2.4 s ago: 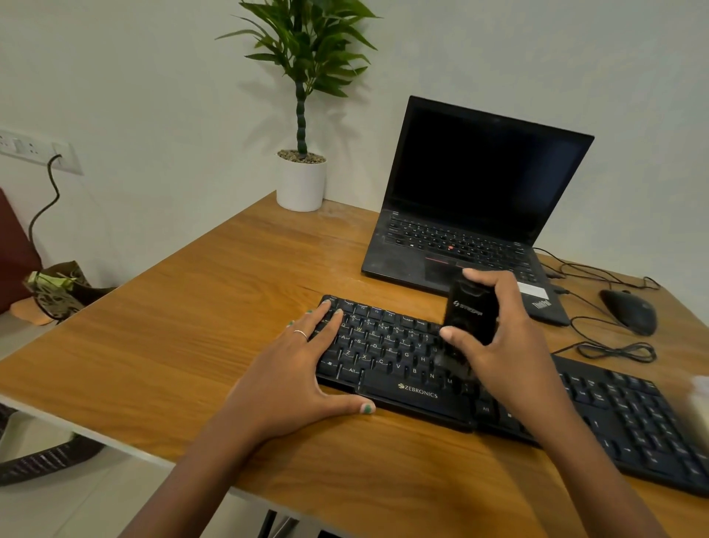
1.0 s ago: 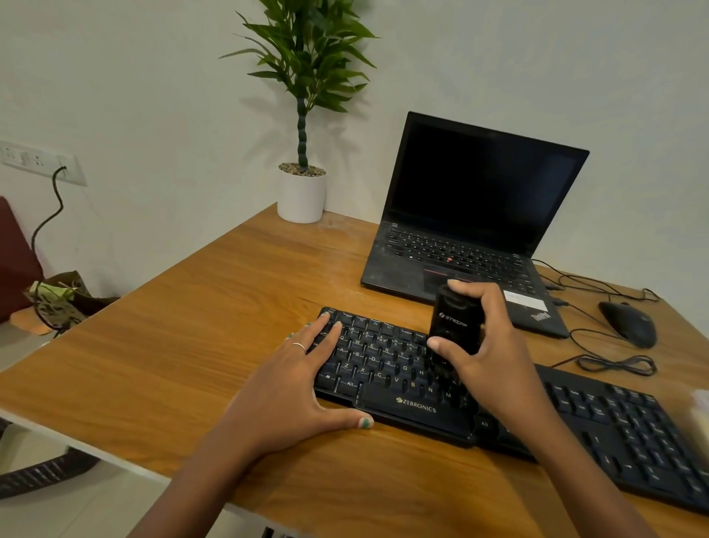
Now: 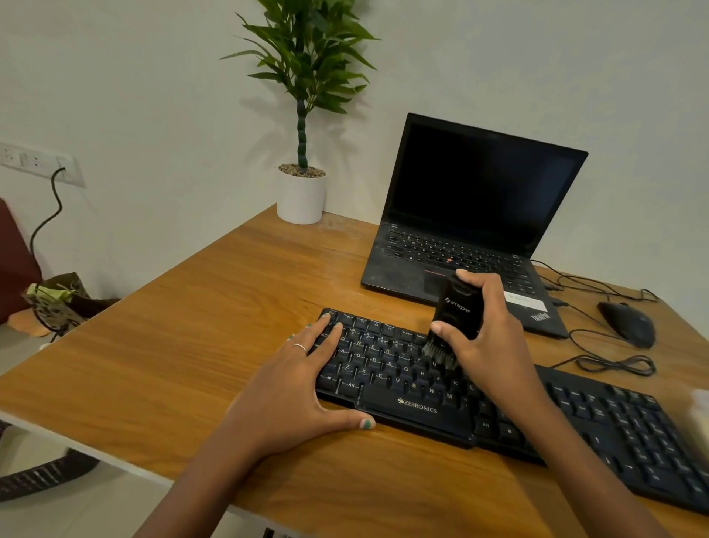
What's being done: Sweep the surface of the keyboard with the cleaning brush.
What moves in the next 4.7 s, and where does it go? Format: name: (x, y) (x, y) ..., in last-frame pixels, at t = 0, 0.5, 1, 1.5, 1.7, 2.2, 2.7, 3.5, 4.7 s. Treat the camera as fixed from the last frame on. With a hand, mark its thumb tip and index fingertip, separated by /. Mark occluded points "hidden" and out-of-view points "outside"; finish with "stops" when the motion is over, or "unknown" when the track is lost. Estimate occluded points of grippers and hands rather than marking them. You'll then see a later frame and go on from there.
black cleaning brush: (455, 315) (440, 325) (438, 316) (426, 308) (437, 305) (440, 306) (426, 321) (417, 321) (411, 327)
right hand: (430, 324)/(456, 271) (415, 338)/(435, 283) (417, 326)/(439, 272) (406, 321)/(428, 268) (414, 315)/(436, 264) (417, 313)/(441, 264) (404, 331)/(423, 277) (395, 332)/(412, 275) (386, 336)/(408, 280)

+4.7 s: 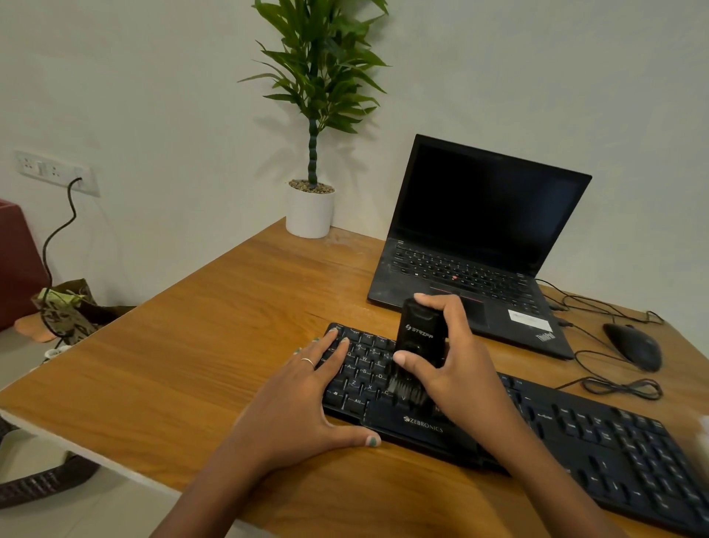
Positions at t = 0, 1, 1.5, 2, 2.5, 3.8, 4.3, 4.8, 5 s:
black cleaning brush: (418, 344) (422, 345) (400, 348) (414, 346) (486, 349) (459, 322) (424, 317) (412, 316) (439, 320)
left hand: (380, 440)/(351, 327) (380, 440)/(350, 326) (378, 438)/(349, 326) (380, 439)/(350, 325) (380, 438)/(350, 328) (366, 374)/(343, 311) stops
right hand: (393, 353)/(416, 298) (394, 353)/(416, 297) (376, 360)/(394, 304) (389, 356)/(410, 300) (462, 355)/(494, 305) (447, 339)/(450, 278) (412, 329)/(418, 270) (397, 331)/(401, 270) (426, 332)/(425, 277)

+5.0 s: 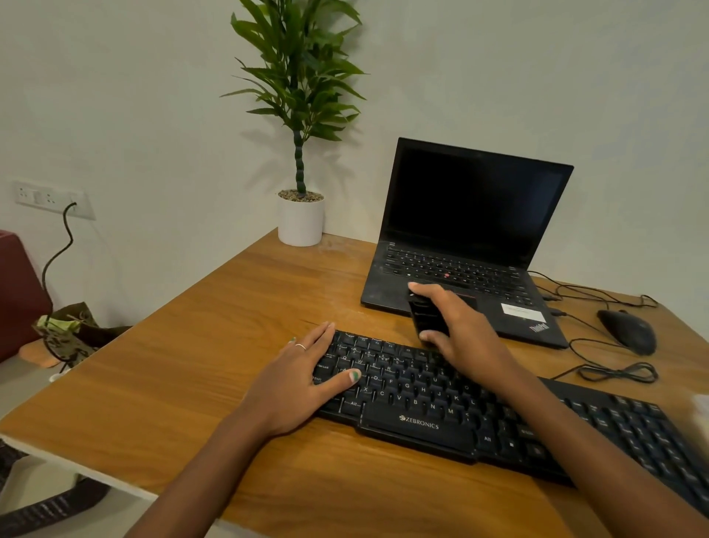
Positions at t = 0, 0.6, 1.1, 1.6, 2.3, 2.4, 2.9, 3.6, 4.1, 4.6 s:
black cleaning brush: (429, 318) (420, 305) (430, 312) (414, 323) (417, 317) (401, 330) (413, 322) (402, 332) (408, 333) (391, 344)
right hand: (418, 331)/(413, 277) (406, 322)/(415, 263) (417, 326)/(421, 268) (398, 336)/(405, 276) (399, 332)/(413, 272) (387, 344)/(397, 281) (396, 334)/(408, 272) (383, 345)/(395, 282) (389, 346)/(399, 283) (375, 361)/(387, 295)

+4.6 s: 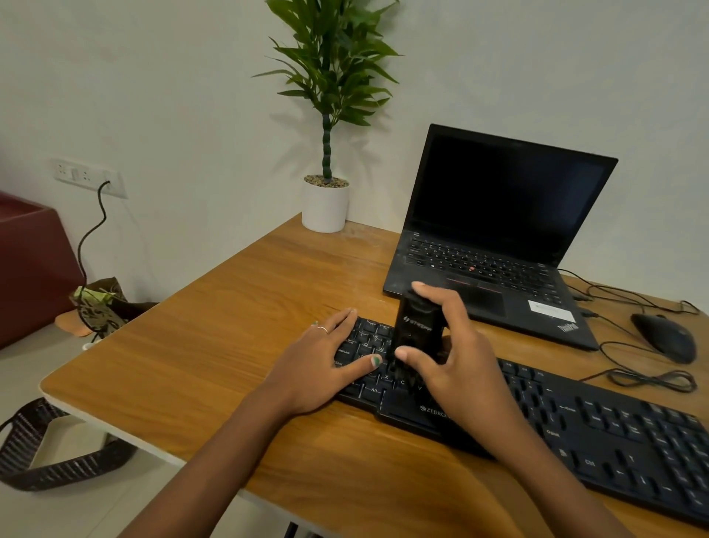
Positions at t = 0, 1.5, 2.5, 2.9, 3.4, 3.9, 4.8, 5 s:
black cleaning brush: (417, 333) (411, 341) (411, 338) (390, 353) (385, 355) (395, 353) (404, 337) (399, 334)
left hand: (384, 358)/(358, 305) (369, 341)/(358, 307) (363, 337)/(358, 306) (364, 337)/(361, 305) (368, 335)/(363, 306) (370, 336)/(362, 306) (359, 338)/(358, 303) (360, 337)/(360, 304)
right hand: (398, 349)/(415, 283) (391, 359)/(409, 293) (386, 356)/(404, 288) (372, 373)/(388, 299) (368, 374)/(382, 302) (375, 372)/(388, 301) (383, 355)/(403, 290) (377, 353)/(399, 288)

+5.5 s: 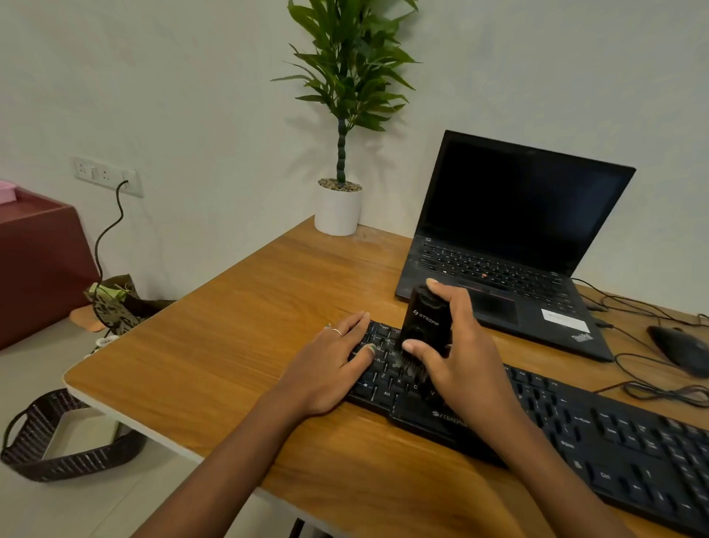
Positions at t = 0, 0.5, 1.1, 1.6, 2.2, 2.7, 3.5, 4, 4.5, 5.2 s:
black cleaning brush: (424, 328) (398, 343) (414, 334) (434, 321) (418, 329) (423, 315) (406, 328) (431, 306) (406, 298) (405, 298)
right hand: (401, 342)/(424, 280) (380, 365)/(395, 295) (393, 351)/(415, 285) (412, 334)/(438, 274) (400, 344)/(416, 282) (402, 333)/(425, 273) (391, 345)/(407, 282) (416, 319)/(434, 265) (393, 312)/(407, 258) (393, 312)/(403, 258)

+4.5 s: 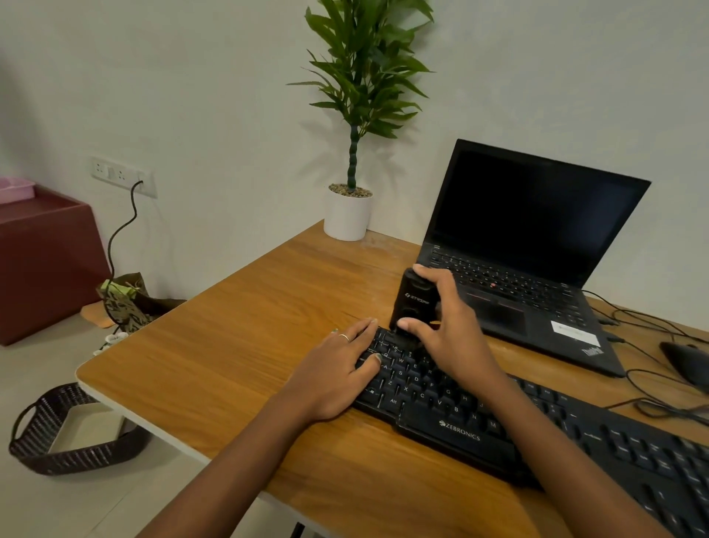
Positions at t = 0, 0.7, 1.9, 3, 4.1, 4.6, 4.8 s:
black cleaning brush: (414, 306) (413, 306) (413, 307) (455, 317) (406, 310) (382, 306) (414, 318)
left hand: (380, 349)/(380, 312) (381, 349)/(381, 312) (384, 348)/(371, 305) (384, 349)/(356, 292) (384, 350)/(358, 290) (385, 351)/(357, 288) (390, 352)/(353, 286)
right hand: (401, 319)/(417, 266) (401, 319)/(413, 266) (400, 323)/(409, 270) (442, 335)/(455, 279) (392, 326)/(406, 271) (368, 320)/(382, 266) (399, 331)/(412, 275)

